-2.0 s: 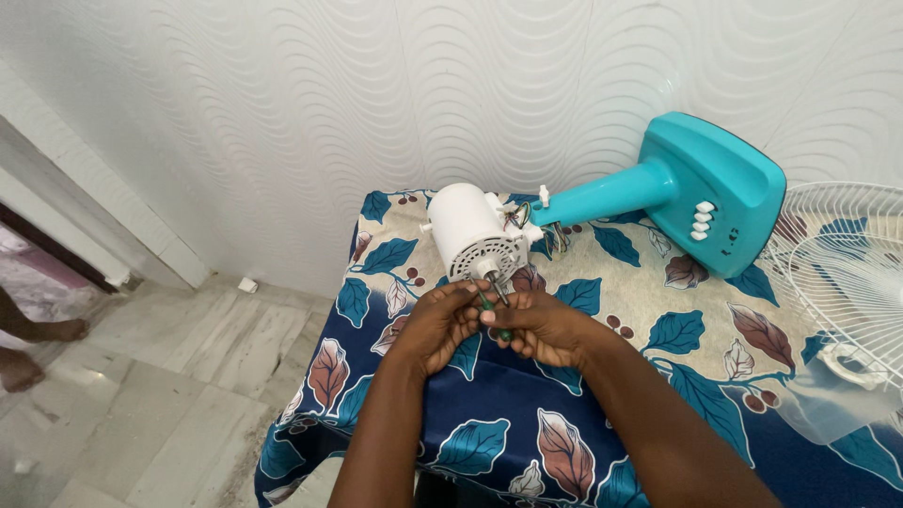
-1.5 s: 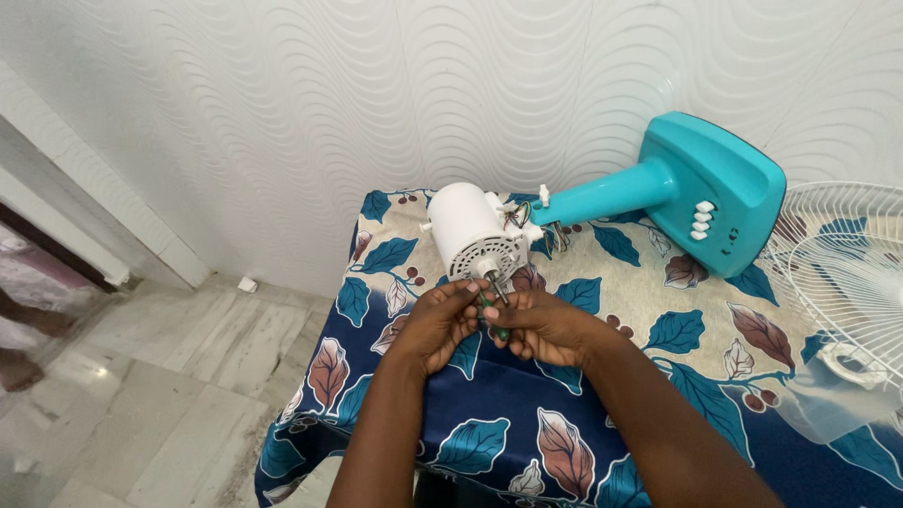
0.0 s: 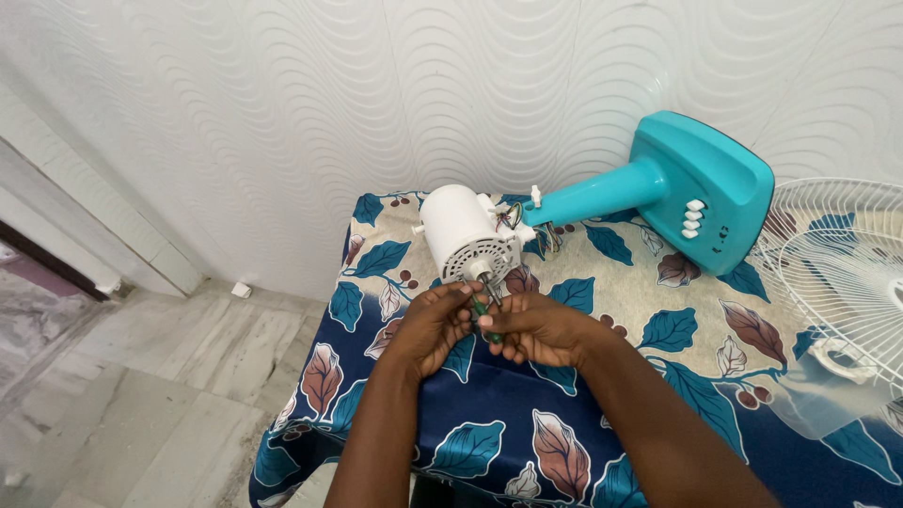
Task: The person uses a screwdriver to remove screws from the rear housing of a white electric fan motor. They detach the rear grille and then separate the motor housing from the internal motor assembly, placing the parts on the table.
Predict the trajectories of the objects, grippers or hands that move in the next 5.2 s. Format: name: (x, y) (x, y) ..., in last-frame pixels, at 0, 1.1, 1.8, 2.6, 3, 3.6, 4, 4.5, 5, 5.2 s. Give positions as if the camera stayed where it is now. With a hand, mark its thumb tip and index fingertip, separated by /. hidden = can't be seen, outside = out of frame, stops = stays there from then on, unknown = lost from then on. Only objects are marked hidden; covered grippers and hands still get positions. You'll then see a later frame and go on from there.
right hand: (487, 320)/(492, 329) (493, 311)/(486, 326) (483, 318)/(485, 327) (491, 307)/(486, 324) (495, 305)/(485, 323) (487, 299)/(488, 322) (489, 310)/(486, 325) (495, 305)/(486, 324) (485, 310)/(484, 320) (496, 309)/(486, 324)

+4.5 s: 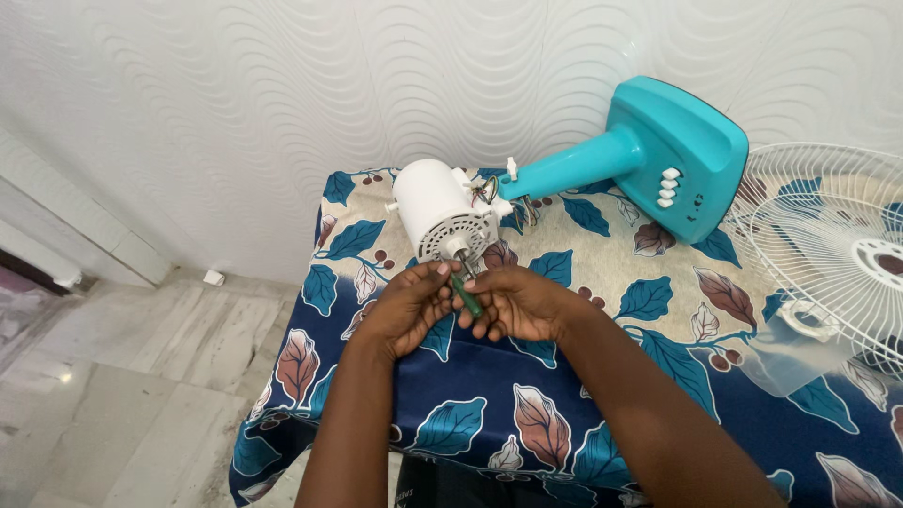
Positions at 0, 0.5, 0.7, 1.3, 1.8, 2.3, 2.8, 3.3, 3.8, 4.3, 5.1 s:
green-handled screwdriver: (460, 288) (461, 290) (462, 291) (465, 296) (464, 290) (461, 294) (463, 289) (476, 294) (478, 294) (497, 270) (510, 232)
left hand: (443, 267)/(457, 270) (446, 268)/(457, 272) (445, 269)/(460, 270) (447, 263)/(453, 280) (445, 267)/(460, 269) (446, 272)/(461, 272) (446, 270)/(458, 273) (438, 269)/(432, 271) (434, 267)/(434, 268) (442, 263)/(432, 269) (441, 263)/(434, 261)
right hand: (472, 284)/(464, 303) (463, 289)/(463, 298) (473, 287)/(464, 303) (459, 290)/(464, 302) (462, 296)/(467, 302) (471, 291)/(460, 306) (460, 296)/(466, 304) (483, 289)/(479, 309) (484, 288)/(480, 307) (507, 259)/(508, 283) (493, 243)/(503, 265)

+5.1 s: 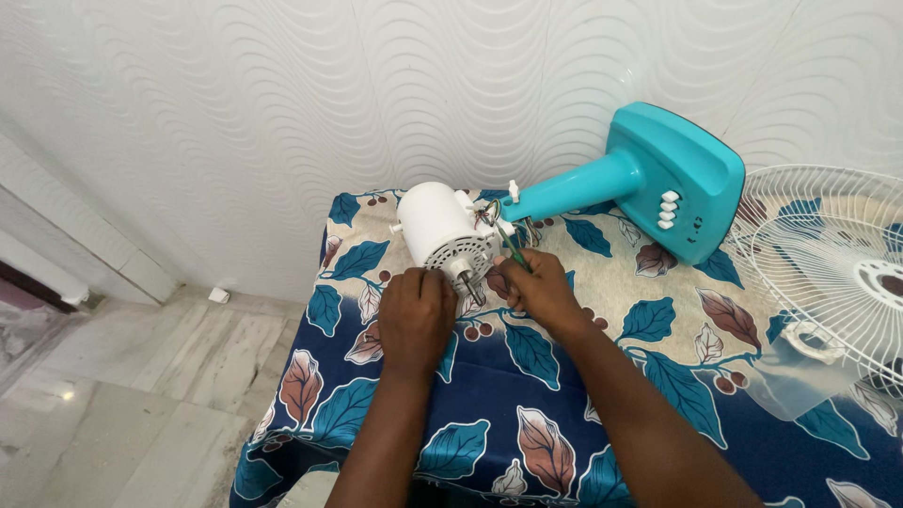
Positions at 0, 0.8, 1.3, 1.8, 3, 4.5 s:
green-handled screwdriver: (514, 251) (504, 260) (504, 259) (505, 262) (491, 270) (491, 270)
right hand: (497, 262)/(506, 284) (487, 268)/(495, 289) (488, 268)/(499, 291) (485, 273)/(495, 292) (473, 291)/(480, 296) (472, 291)/(479, 297)

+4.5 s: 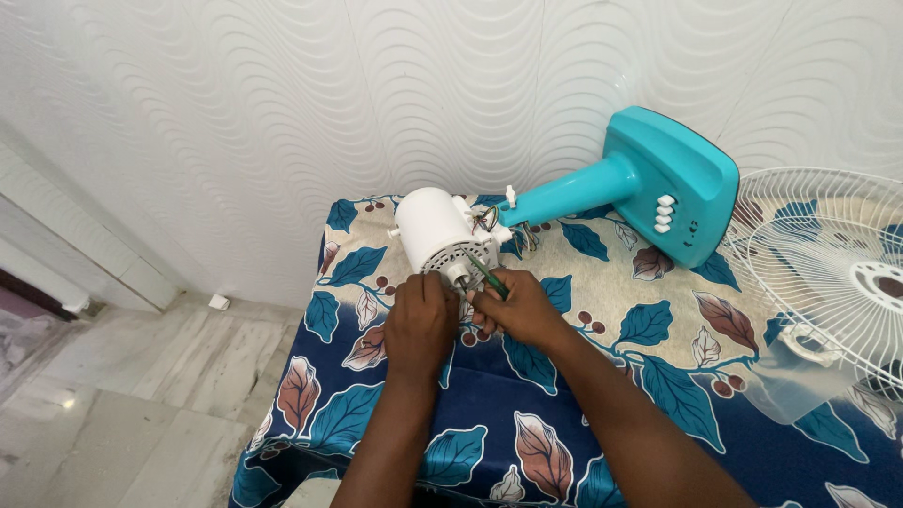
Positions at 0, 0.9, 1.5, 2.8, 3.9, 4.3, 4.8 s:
left hand: (444, 287)/(437, 291) (445, 285)/(439, 295) (444, 282)/(434, 293) (347, 335)/(364, 323) (369, 346)/(366, 338) (367, 337)/(359, 330) (365, 333)/(359, 330)

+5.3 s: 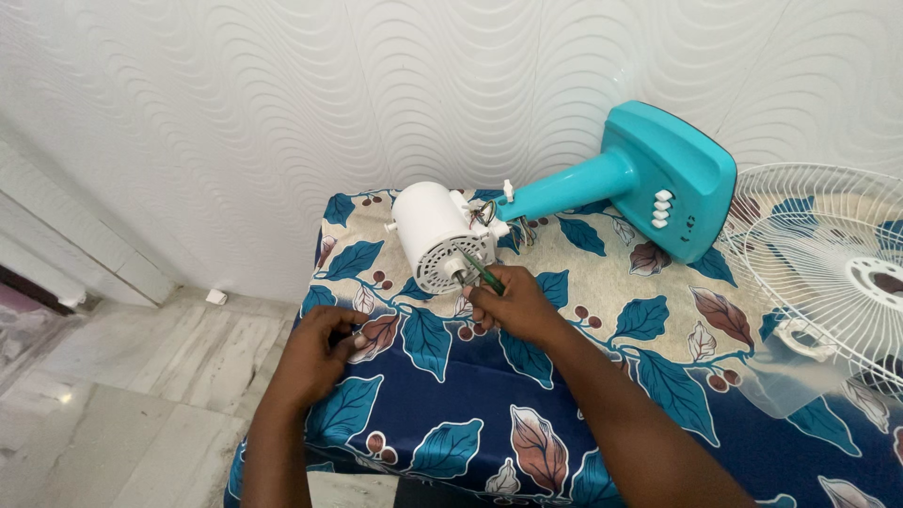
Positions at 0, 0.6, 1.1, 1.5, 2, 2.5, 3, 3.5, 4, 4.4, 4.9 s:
green-handled screwdriver: (484, 272) (495, 263) (517, 244) (520, 239) (520, 239) (524, 238) (527, 235) (522, 233) (517, 235) stops
left hand: (362, 341)/(361, 321) (378, 333)/(364, 305) (459, 257)/(424, 238) (455, 256)/(422, 241) (458, 263)/(424, 239) (458, 263)/(416, 234) (456, 262)/(423, 253) (413, 249)/(407, 266) (441, 253)/(415, 281) stops
right hand: (466, 292)/(473, 299) (475, 276)/(483, 290) (487, 261)/(498, 236) (484, 264)/(493, 232) (486, 263)/(495, 234) (485, 265)/(495, 234) (487, 260)/(500, 242) (494, 257)/(510, 256) (495, 259)/(503, 256) (493, 262)/(508, 258) (485, 257)/(505, 257)

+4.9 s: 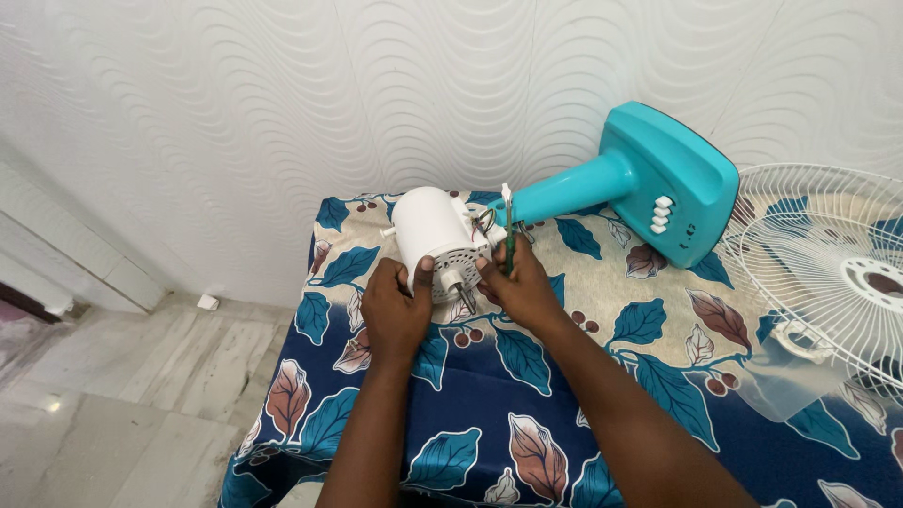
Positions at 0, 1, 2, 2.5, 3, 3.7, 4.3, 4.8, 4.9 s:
left hand: (431, 259)/(405, 288) (425, 255)/(401, 281) (498, 318)/(431, 231) (482, 298)/(433, 235) (479, 290)/(428, 232) (473, 285)/(415, 231) (475, 286)/(404, 242) (470, 289)/(411, 238) (472, 289)/(410, 237)
right hand: (479, 260)/(499, 259) (474, 279)/(491, 254) (475, 275)/(491, 255) (474, 275)/(491, 257) (475, 277)/(491, 259) (471, 278)/(485, 256) (465, 278)/(491, 269) (472, 267)/(495, 266) (472, 266)/(494, 266)

